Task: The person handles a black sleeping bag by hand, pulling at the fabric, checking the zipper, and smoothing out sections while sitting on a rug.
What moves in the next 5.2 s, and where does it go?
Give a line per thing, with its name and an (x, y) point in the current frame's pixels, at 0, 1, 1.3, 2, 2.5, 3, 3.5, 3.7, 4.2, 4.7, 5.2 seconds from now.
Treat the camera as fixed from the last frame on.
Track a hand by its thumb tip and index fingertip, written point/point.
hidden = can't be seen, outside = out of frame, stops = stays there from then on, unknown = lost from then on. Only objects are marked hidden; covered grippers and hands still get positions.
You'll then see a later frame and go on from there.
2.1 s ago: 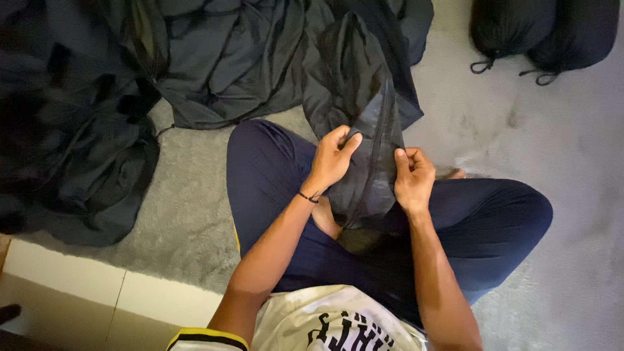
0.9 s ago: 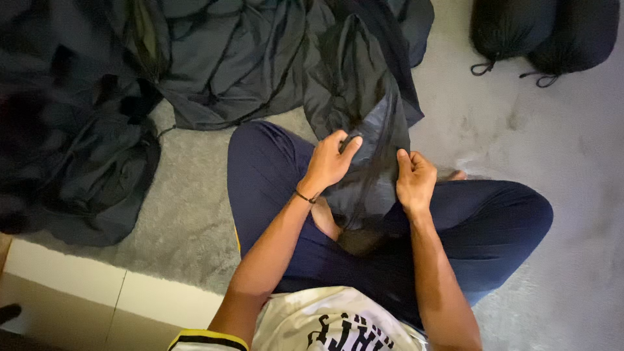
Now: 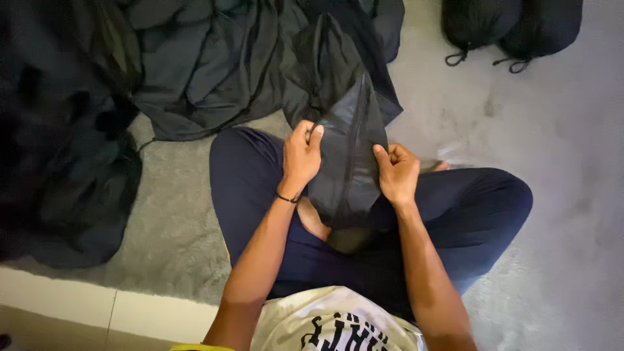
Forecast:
left hand: (317, 127)/(317, 133) (339, 139)/(335, 146) (330, 138)/(320, 137) (323, 136)/(324, 138) (319, 133)/(313, 125) (319, 131)/(315, 125) (259, 108)/(272, 112) (240, 108)/(254, 109) (223, 109)/(244, 111) (282, 108)/(285, 117) (317, 141)/(312, 148)
right hand: (379, 148)/(379, 156) (377, 151)/(375, 161) (387, 146)/(383, 156) (387, 148)/(384, 157) (384, 148)/(383, 156) (383, 149)/(381, 156) (393, 146)/(390, 154) (394, 146)/(391, 152) (396, 144)/(393, 150) (390, 146)/(387, 154) (373, 153)/(384, 160)

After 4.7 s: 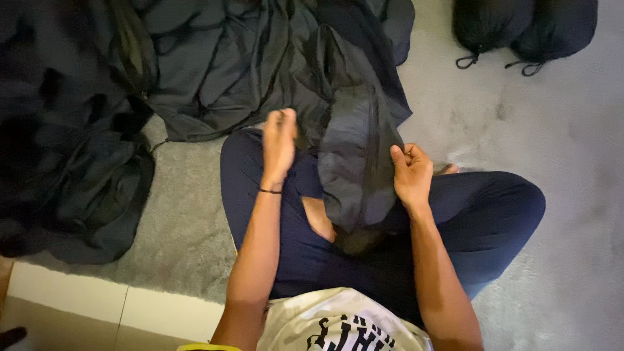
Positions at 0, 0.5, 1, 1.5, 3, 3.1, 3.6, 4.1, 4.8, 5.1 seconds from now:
black sleeping bag: (344, 98) (340, 98) (344, 89) stops
left hand: (289, 110)/(292, 119) (324, 143)/(319, 150) (348, 112)/(336, 121) (339, 114)/(334, 114) (334, 122)/(328, 127) (332, 135)/(328, 133) (345, 100)/(336, 114) (338, 106)/(335, 121) (326, 105)/(327, 119) (324, 108)/(326, 119)
right hand: (397, 148)/(394, 157) (380, 155)/(391, 163) (374, 122)/(387, 133) (390, 124)/(395, 137) (395, 128)/(410, 142) (394, 138)/(408, 148) (380, 112)/(392, 119) (404, 112)/(406, 125) (399, 115)/(407, 126) (399, 115)/(405, 125)

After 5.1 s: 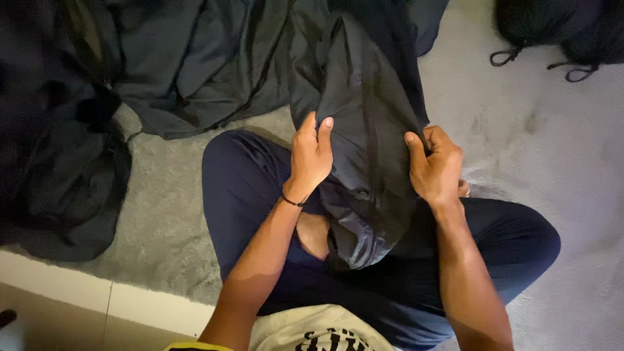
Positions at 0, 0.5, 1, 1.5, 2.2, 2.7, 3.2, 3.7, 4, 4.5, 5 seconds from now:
left hand: (322, 120)/(325, 131) (323, 119)/(327, 127) (336, 155)/(344, 142) (335, 121)/(335, 125) (331, 122)/(338, 119) (331, 120)/(325, 125) (329, 121)/(329, 142) (329, 122)/(331, 144) (335, 122)/(333, 137) (329, 120)/(328, 133) (331, 120)/(330, 133)
right hand: (412, 133)/(417, 147) (414, 132)/(420, 143) (393, 156)/(406, 150) (401, 130)/(399, 141) (411, 126)/(411, 135) (412, 129)/(416, 136) (421, 132)/(436, 134) (427, 124)/(416, 131) (422, 128)/(420, 134) (429, 127)/(429, 129) (432, 126)/(429, 130)

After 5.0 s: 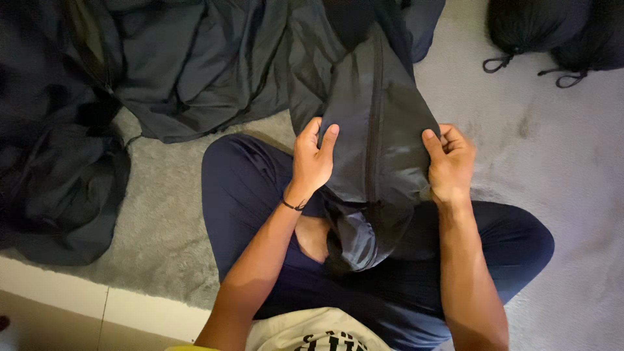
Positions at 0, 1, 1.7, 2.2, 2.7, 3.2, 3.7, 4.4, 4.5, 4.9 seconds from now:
left hand: (330, 125)/(329, 137) (330, 126)/(329, 137) (326, 123)/(328, 135) (327, 123)/(329, 134) (328, 123)/(327, 134) (364, 148)/(354, 135) (361, 146)/(356, 137) (357, 142)/(352, 140) stops
right hand: (428, 131)/(426, 135) (435, 129)/(430, 138) (434, 130)/(432, 134) (435, 130)/(433, 134) (431, 130)/(427, 134) (402, 139)/(426, 126) (387, 149)/(388, 156) (408, 140)/(414, 148) (409, 140)/(414, 148) (403, 141)/(407, 150)

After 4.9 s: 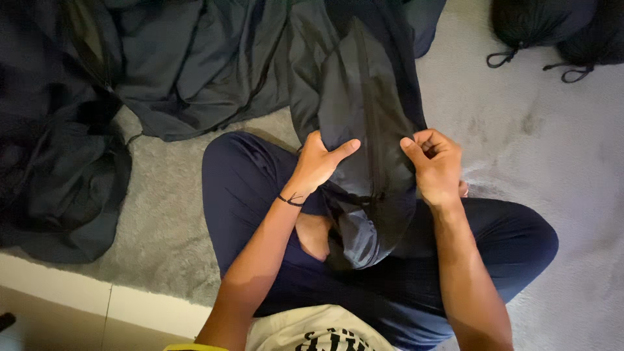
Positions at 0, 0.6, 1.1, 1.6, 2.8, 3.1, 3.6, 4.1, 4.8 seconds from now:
left hand: (359, 141)/(352, 138) (365, 144)/(357, 141) (367, 147)/(360, 138) (365, 149)/(358, 141) (350, 105)/(345, 112) (355, 134)/(353, 127) (366, 182)/(370, 146) (355, 164)/(348, 163) (369, 175)/(369, 164)
right hand: (405, 138)/(409, 147) (405, 140)/(406, 147) (390, 148)/(393, 149) (389, 150)/(393, 156) (414, 121)/(414, 129) (434, 142)/(434, 142) (402, 215)/(398, 196) (406, 186)/(404, 177) (395, 177)/(405, 185)

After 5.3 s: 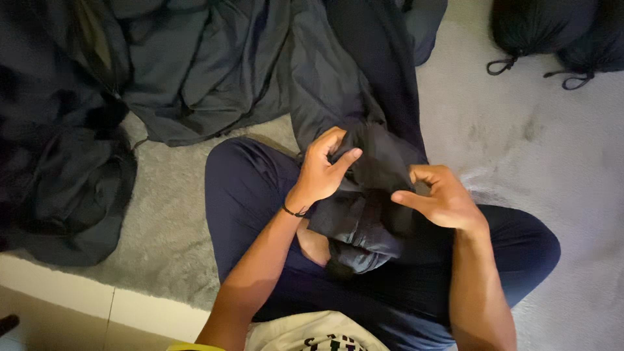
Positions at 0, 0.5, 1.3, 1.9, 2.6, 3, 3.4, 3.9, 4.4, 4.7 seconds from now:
left hand: (358, 149)/(356, 146) (369, 159)/(374, 147) (362, 149)/(366, 153) (372, 170)/(364, 173) (360, 151)/(355, 164) (360, 150)/(356, 162) (364, 159)/(355, 142) (365, 174)/(366, 183) (373, 176)/(374, 178) (380, 186)/(373, 185)
right hand: (398, 191)/(411, 192) (407, 170)/(414, 182) (387, 176)/(411, 189) (387, 167)/(400, 176) (410, 156)/(417, 173) (407, 157)/(417, 173) (382, 174)/(397, 183) (394, 169)/(400, 176) (383, 178)/(397, 185) (393, 168)/(398, 181)

